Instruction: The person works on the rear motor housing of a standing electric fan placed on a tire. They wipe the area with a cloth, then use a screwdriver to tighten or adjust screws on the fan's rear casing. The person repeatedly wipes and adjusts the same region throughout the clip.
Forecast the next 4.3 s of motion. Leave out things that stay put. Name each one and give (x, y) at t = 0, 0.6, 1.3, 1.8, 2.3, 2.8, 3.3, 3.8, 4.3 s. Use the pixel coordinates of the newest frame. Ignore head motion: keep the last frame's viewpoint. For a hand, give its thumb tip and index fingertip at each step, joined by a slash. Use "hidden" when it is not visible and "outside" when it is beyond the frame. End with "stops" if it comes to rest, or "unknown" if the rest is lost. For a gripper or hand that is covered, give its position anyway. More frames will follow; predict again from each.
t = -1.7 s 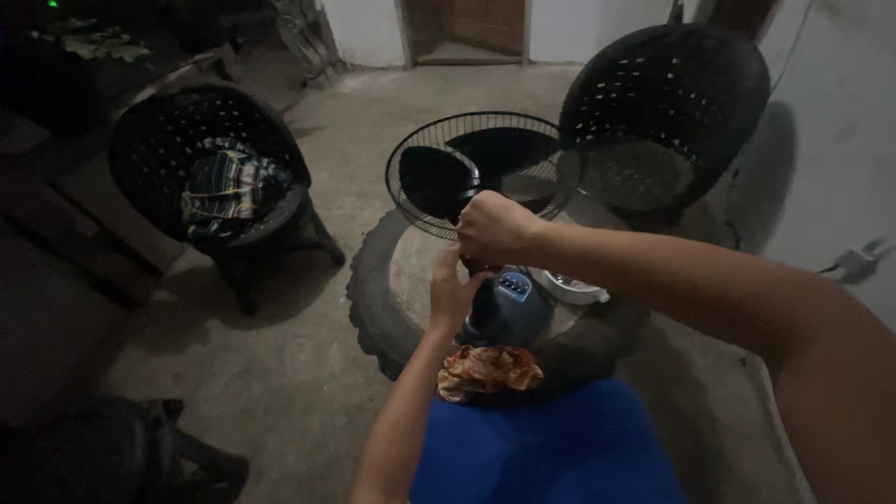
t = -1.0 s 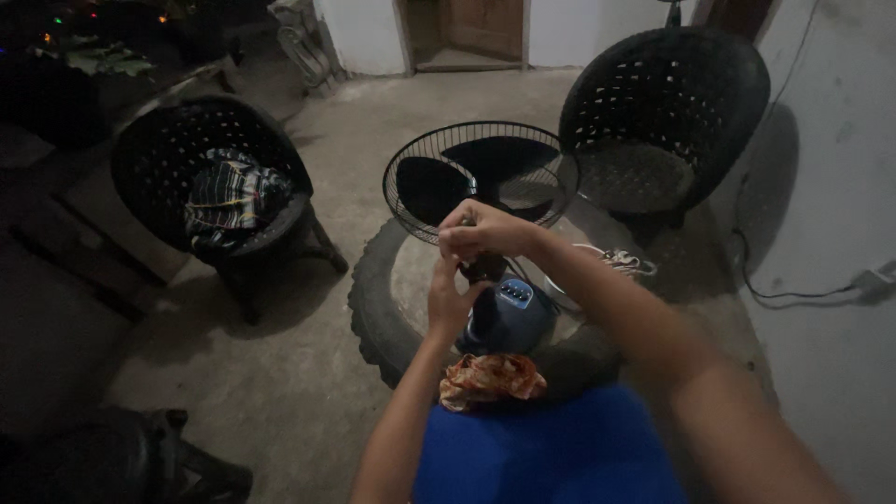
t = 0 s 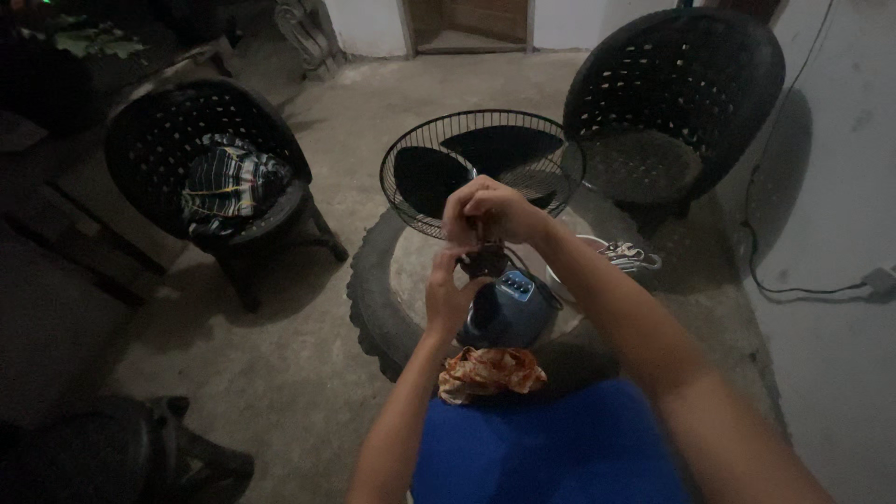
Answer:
red and yellow handled screwdriver: (480, 227) (480, 222) (492, 217) (476, 209) (558, 313) (534, 314) (519, 306) (521, 299) (540, 280)
left hand: (490, 278)/(470, 250) (489, 277)/(466, 251) (490, 279)/(467, 253) (490, 278)/(467, 250) (533, 343)/(530, 317) (521, 339)/(520, 322) (509, 329)/(509, 315) (511, 323)/(512, 308) (531, 299)/(532, 283)
right hand: (473, 213)/(463, 234) (483, 204)/(478, 207) (503, 195)/(492, 214) (476, 180)/(483, 209) (593, 277)/(580, 282) (586, 290)/(580, 296) (590, 290)/(587, 302) (597, 267)/(599, 269) (570, 287)/(566, 280)

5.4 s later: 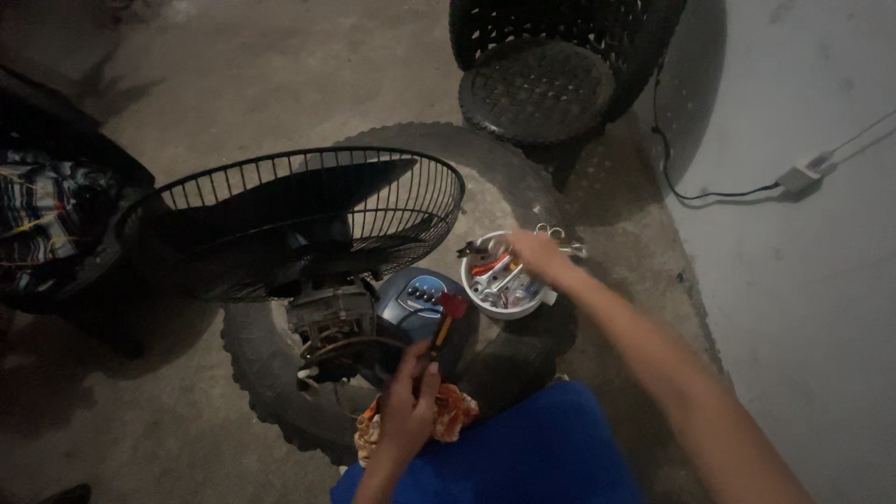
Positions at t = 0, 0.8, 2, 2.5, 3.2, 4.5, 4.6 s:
red and yellow handled screwdriver: (440, 333) (441, 337) (423, 367) (439, 355) (464, 405) (439, 430) (435, 439)
left hand: (433, 368)/(433, 345) (432, 368)/(429, 343) (413, 397)/(414, 375) (363, 436)/(362, 424) (323, 343)/(316, 345) (327, 334)/(321, 344) (327, 334)/(319, 344)
right hand: (513, 253)/(502, 242) (505, 289)/(499, 257) (465, 322)/(466, 309) (456, 348)/(450, 345) (465, 408)/(457, 383) (431, 441)/(427, 405) (424, 450)/(423, 410)

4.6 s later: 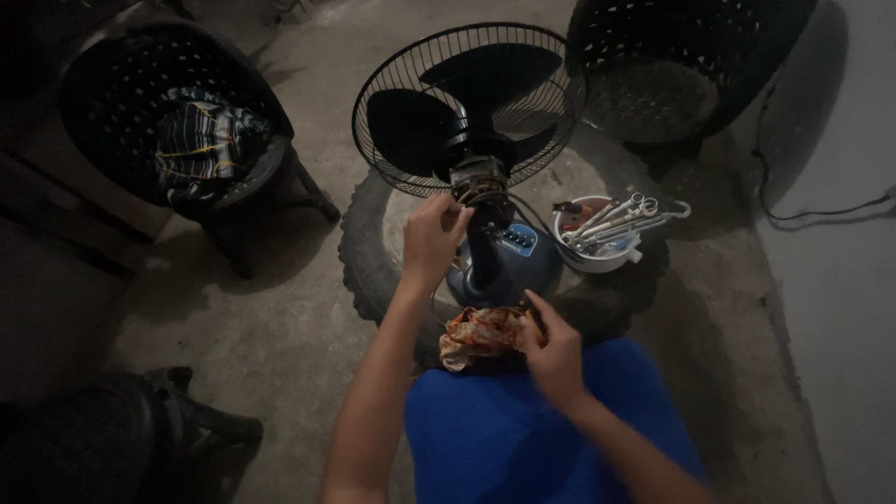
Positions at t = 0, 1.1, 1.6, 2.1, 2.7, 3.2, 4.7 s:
red and yellow handled screwdriver: (535, 314) (523, 326) (526, 328) (520, 302) (501, 323) (501, 309) (501, 334)
left hand: (469, 208)/(460, 216) (470, 209)/(459, 219) (469, 207)/(460, 215) (473, 250)/(468, 258) (491, 270)/(502, 285) (483, 256)/(499, 261) (490, 254)/(505, 268)
right hand: (525, 319)/(527, 291) (527, 303)/(520, 315) (525, 304)/(521, 319) (523, 310)/(519, 291) (512, 316)/(494, 322) (511, 308)/(495, 313) (506, 315)/(491, 320)

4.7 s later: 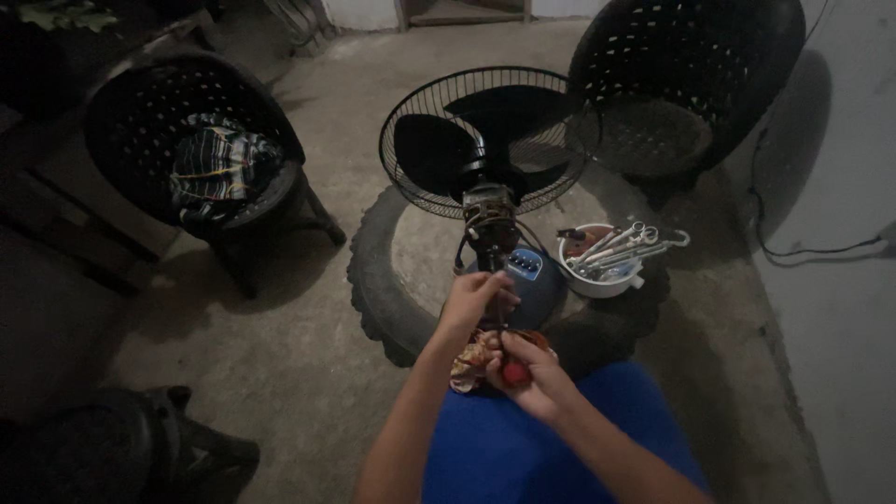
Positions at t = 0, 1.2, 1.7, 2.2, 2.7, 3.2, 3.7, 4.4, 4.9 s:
red and yellow handled screwdriver: (507, 350) (499, 340) (499, 342) (499, 342) (499, 338) (514, 323) (649, 333) (630, 349) (635, 353)
left hand: (496, 273)/(510, 286) (489, 263)/(506, 278) (495, 263)/(505, 273) (497, 266)/(505, 280) (499, 268)/(509, 280) (511, 277)/(515, 286) (492, 320)/(502, 320) (577, 379)/(589, 366) (575, 379)/(586, 370)
right hand: (511, 331)/(497, 337) (510, 338)/(493, 339) (508, 335)/(495, 341) (506, 333)/(496, 339) (507, 333)/(491, 339) (510, 326)/(506, 328) (641, 329)/(641, 335) (619, 342)/(619, 345) (625, 346)/(625, 350)

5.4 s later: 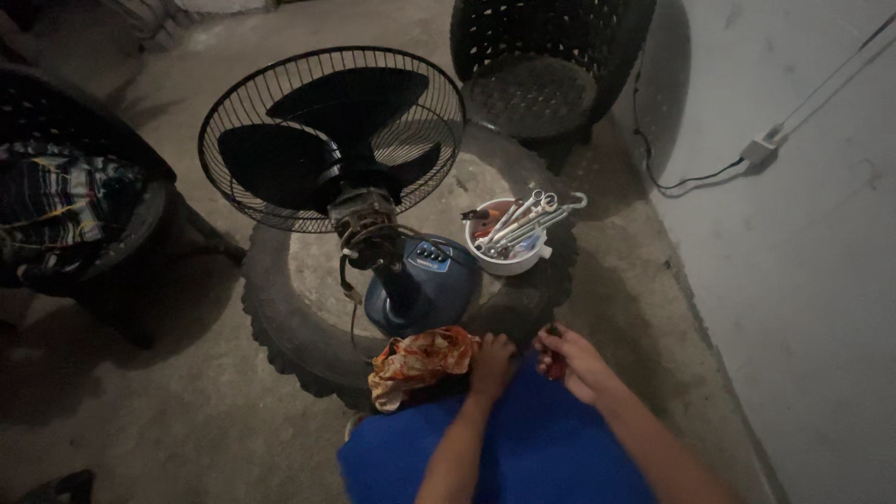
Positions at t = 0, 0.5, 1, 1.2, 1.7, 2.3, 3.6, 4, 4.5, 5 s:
red and yellow handled screwdriver: (553, 339) (561, 336) (488, 332) (479, 326) (523, 337) (593, 330) (601, 348) (572, 330) (518, 287) (505, 260)
orange patterned cloth: (421, 363) (421, 363) (421, 363) (421, 363) (433, 362) (447, 300) (458, 292) stops
left hand: (515, 361)/(513, 353) (458, 347)/(457, 341) (323, 302)/(323, 296) (348, 291)/(348, 284) (429, 325)/(431, 319) (427, 288)/(415, 275) (457, 286)/(439, 277) (464, 282)/(437, 266) (497, 339)/(483, 304) (478, 318)/(476, 320)
right hand: (544, 334)/(544, 336) (553, 324)/(550, 327) (491, 339)/(482, 317) (478, 338)/(467, 308) (520, 343)/(512, 320) (594, 337)/(588, 320) (602, 350)/(597, 336) (575, 334)/(570, 321) (521, 291)/(516, 280) (507, 270)/(502, 257)

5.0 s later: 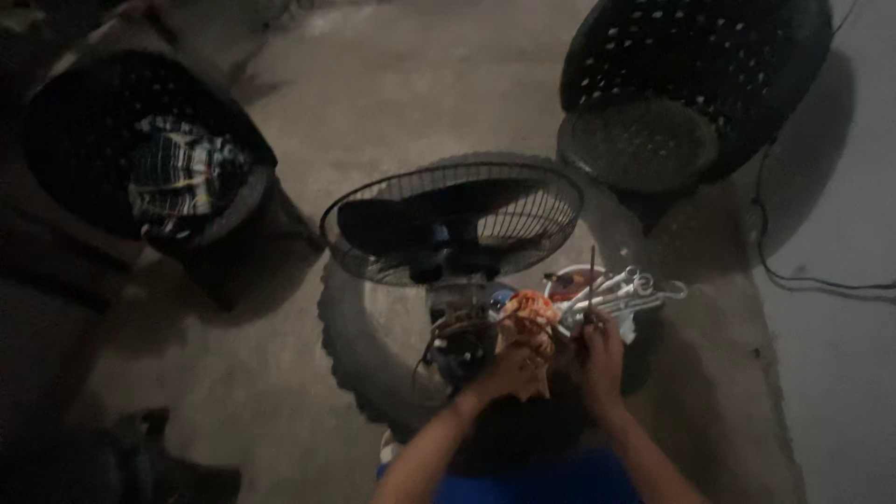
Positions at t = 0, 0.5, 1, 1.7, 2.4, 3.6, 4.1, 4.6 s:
red and yellow handled screwdriver: (588, 316) (567, 375) (538, 400) (566, 388) (601, 294) (519, 260) (467, 284) (675, 334)
left hand: (544, 368)/(540, 367) (489, 367)/(494, 363) (438, 325)/(426, 302) (451, 297)/(435, 292) (455, 298)/(439, 301) (455, 301)/(438, 305) (450, 307)/(432, 303) (531, 365)/(523, 338)
right hand: (589, 328)/(585, 312) (562, 385)/(559, 357) (536, 417)/(529, 379) (565, 401)/(561, 369) (606, 291)/(608, 276) (527, 269)/(514, 254) (472, 298)/(457, 287) (685, 315)/(675, 313)

